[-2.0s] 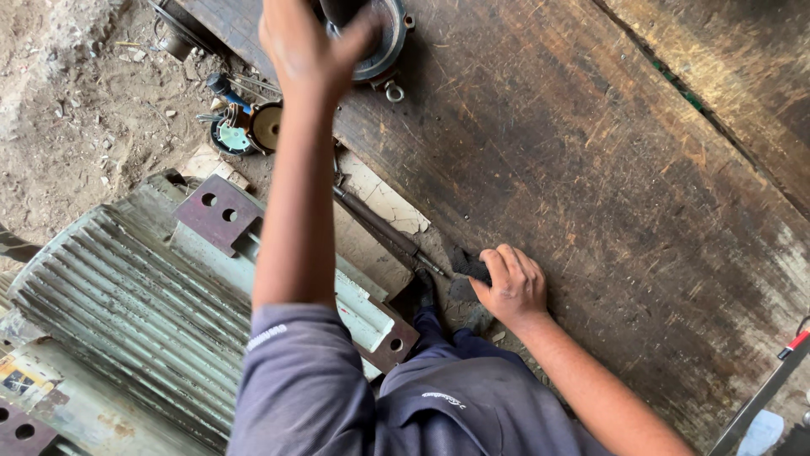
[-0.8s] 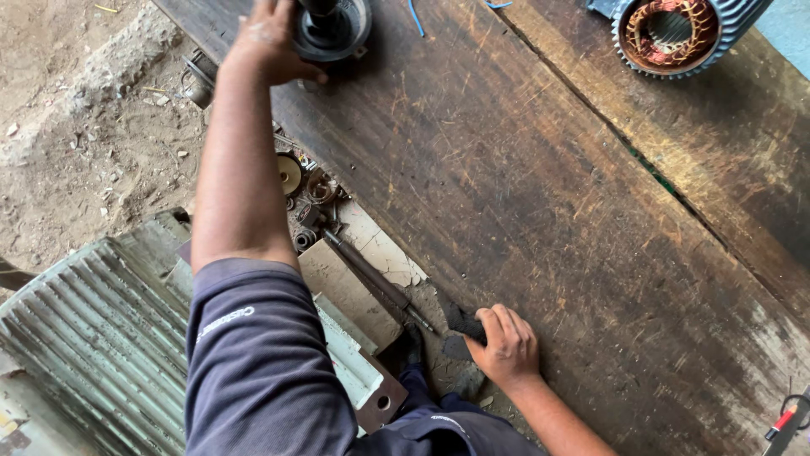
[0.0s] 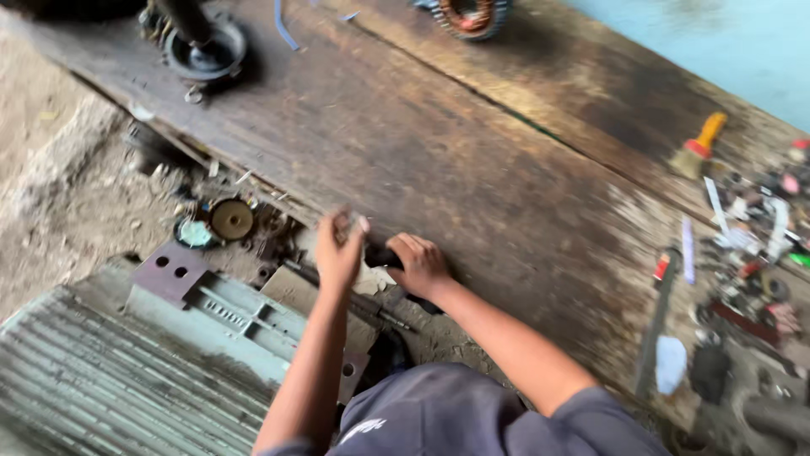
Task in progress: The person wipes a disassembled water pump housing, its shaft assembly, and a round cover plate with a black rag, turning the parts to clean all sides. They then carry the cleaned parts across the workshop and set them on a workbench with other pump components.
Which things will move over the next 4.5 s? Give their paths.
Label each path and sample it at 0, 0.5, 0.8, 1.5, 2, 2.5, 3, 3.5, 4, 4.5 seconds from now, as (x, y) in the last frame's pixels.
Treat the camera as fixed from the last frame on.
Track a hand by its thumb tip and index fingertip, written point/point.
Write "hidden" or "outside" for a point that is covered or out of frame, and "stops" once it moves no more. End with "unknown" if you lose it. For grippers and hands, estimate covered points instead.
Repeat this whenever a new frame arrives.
black rag: (386, 260) (460, 332) (491, 396) (435, 418) outside (347, 398) (352, 140) hidden hidden hidden
left hand: (367, 219)/(346, 198) (397, 306)/(445, 297) (430, 410)/(491, 377) outside outside outside outside outside outside outside
right hand: (391, 265)/(391, 240) (463, 379)/(458, 349) (494, 379)/(493, 357) (423, 413)/(413, 389) outside (355, 381)/(345, 362) (344, 182)/(352, 167) outside outside outside

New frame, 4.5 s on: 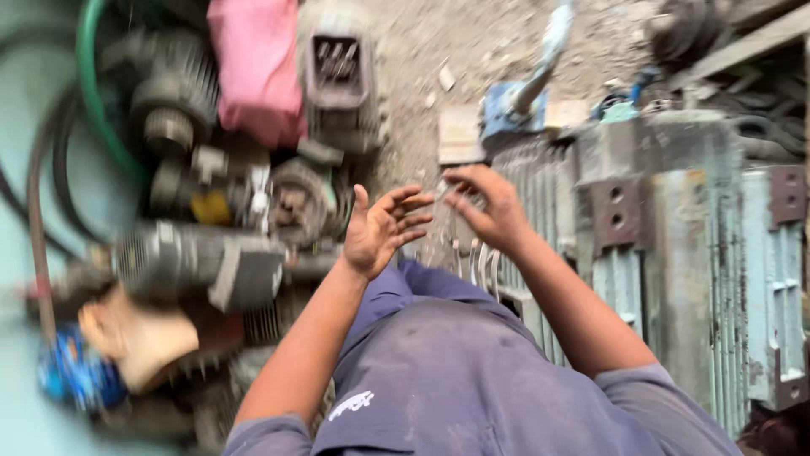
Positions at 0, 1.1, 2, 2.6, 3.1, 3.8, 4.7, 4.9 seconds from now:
rusty pump housing with blue pipe and strainer: (649, 135) (649, 135) (649, 135) (649, 135) (649, 134) (641, 136) (664, 101) (680, 68)
cream round cover plate with hub: (654, 138) (654, 138) (654, 138) (654, 138) (654, 138) (655, 139) (674, 108) (689, 78)
left hand: (354, 185)/(418, 187) outside outside (699, 19)/(681, 26) (652, 102)/(646, 97) (640, 129)/(633, 129) (665, 75)/(655, 78) (683, 34)/(670, 42)
right hand: (453, 199)/(452, 176) outside (666, 25)/(670, 39) (663, 33)/(648, 52) (654, 106)/(638, 124) (636, 37)/(627, 49) (645, 41)/(639, 51) (642, 33)/(636, 45)

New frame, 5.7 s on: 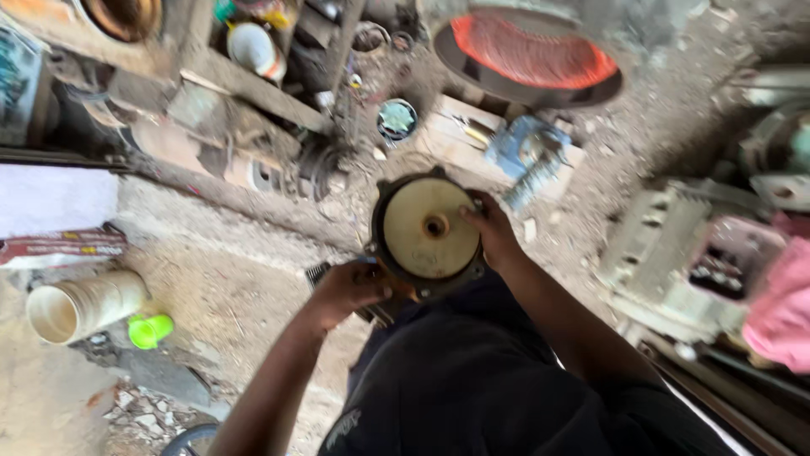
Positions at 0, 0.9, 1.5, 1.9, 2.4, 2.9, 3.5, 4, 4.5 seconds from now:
rusty pump housing with blue pipe and strainer: (418, 243) outside outside outside outside outside outside outside outside
cream round cover plate with hub: (432, 228) outside outside outside outside outside outside outside outside
left hand: (386, 291)/(387, 271) outside outside outside outside outside outside outside outside
right hand: (464, 209)/(466, 194) outside outside outside outside outside outside outside outside

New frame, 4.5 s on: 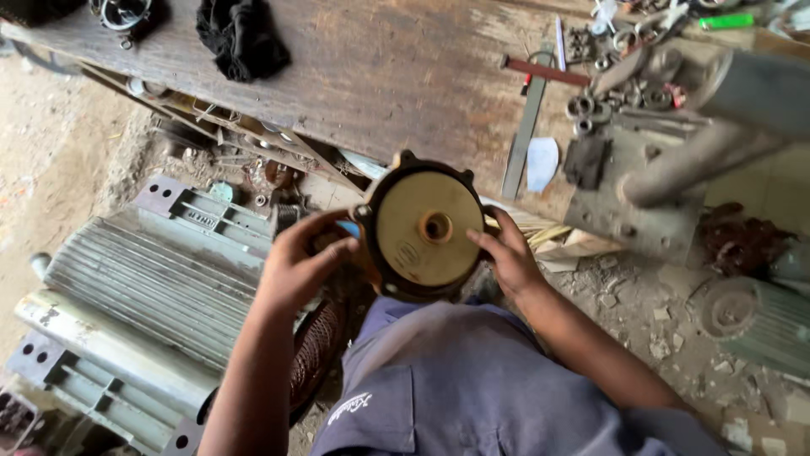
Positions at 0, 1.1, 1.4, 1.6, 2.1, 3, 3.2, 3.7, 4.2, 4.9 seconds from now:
rusty pump housing with blue pipe and strainer: (411, 236) (377, 106) (373, 95) (356, 73) (363, 74) (361, 68) (361, 76) stops
cream round cover plate with hub: (432, 228) (385, 87) (376, 72) (383, 83) (425, 87) (468, 98) (465, 109) (485, 126) (477, 112) (472, 115)
left hand: (351, 245)/(349, 216) (335, 58)/(348, 39) (337, 48)/(343, 27) (332, 44)/(331, 23) (327, 39)/(326, 31) (305, 58)/(297, 33) (306, 98)/(297, 75) (353, 170)/(341, 140) (411, 215)/(398, 186) (384, 241)/(370, 217)
right hand: (479, 233)/(478, 211) (429, 134)/(437, 130) (416, 118)/(435, 99) (391, 111)/(411, 84) (443, 108)/(450, 93) (486, 127)/(495, 100) (486, 141)/(484, 112) (486, 138)/(514, 124) (477, 131)/(486, 103) (476, 124)/(476, 106)

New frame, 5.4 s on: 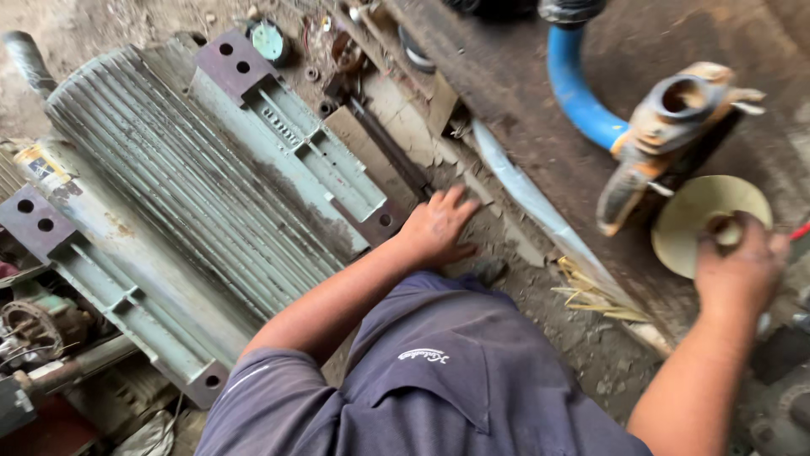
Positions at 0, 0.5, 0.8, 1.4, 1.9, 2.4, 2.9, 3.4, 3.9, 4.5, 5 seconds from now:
rusty pump housing with blue pipe and strainer: (664, 146) (664, 146) (664, 146) (664, 146) (664, 146) (664, 146) (664, 146) (664, 146) (667, 144) (707, 145) (695, 151)
cream round cover plate with hub: (713, 227) (730, 252) (713, 267) (712, 278) (719, 267) (715, 233) (731, 229) (731, 229) (752, 202) (807, 159) (807, 159)
small dark seal ring: (681, 154) (681, 154) (681, 154) (681, 154) (681, 154) (681, 154) (681, 154) (681, 154) (688, 152) (727, 155) (726, 158)
left hand: (477, 251)/(481, 200) (454, 157)/(478, 95) (454, 176)/(483, 100) (483, 191)/(491, 108) (477, 185)/(490, 108) (463, 178)/(467, 93) (444, 155)/(438, 69) (564, 164)/(525, 93) (602, 121)/(609, 72) (640, 144)/(644, 83) (629, 143)/(641, 82)
right hand: (703, 239)/(737, 226) (726, 261)/(751, 235) (723, 253)/(744, 238) (721, 268)/(740, 253) (730, 262)/(751, 241) (713, 241)/(740, 237) (667, 275)/(692, 253) (647, 299)/(659, 289) (662, 247)/(671, 220) (680, 325)/(722, 327) (730, 355)/(764, 361)

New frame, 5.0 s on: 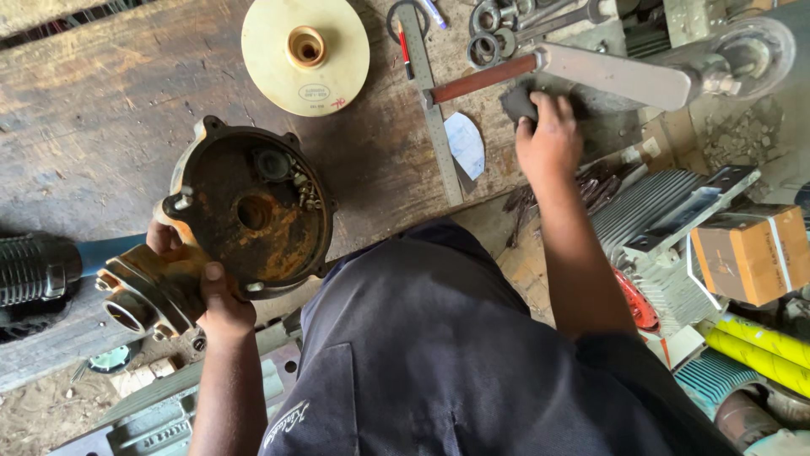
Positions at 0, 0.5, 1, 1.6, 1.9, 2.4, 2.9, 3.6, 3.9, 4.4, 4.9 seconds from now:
dark sandpaper piece: (519, 104) (529, 27) stops
small dark seal ring: (271, 165) (275, 164) (397, 148) (527, 131) (507, 119) (470, 95) stops
left hand: (218, 266)/(167, 211) (232, 255)/(188, 224) (232, 265)/(179, 210) (237, 259)/(189, 219) (241, 256)/(190, 217) (238, 259)/(184, 204) (235, 257)/(182, 208) (358, 294)/(339, 275) (366, 259)/(327, 226) (382, 234)/(317, 213) (380, 236)/(316, 215)
right hand: (525, 118)/(540, 93) (456, 158)/(460, 139) (302, 168)/(283, 145) (505, 125)/(510, 118) (467, 121)/(468, 100) (321, 188)/(277, 150) (310, 192)/(267, 163) (298, 194)/(272, 181) (313, 194)/(269, 168) (294, 189)/(259, 155) (317, 152)/(307, 143)

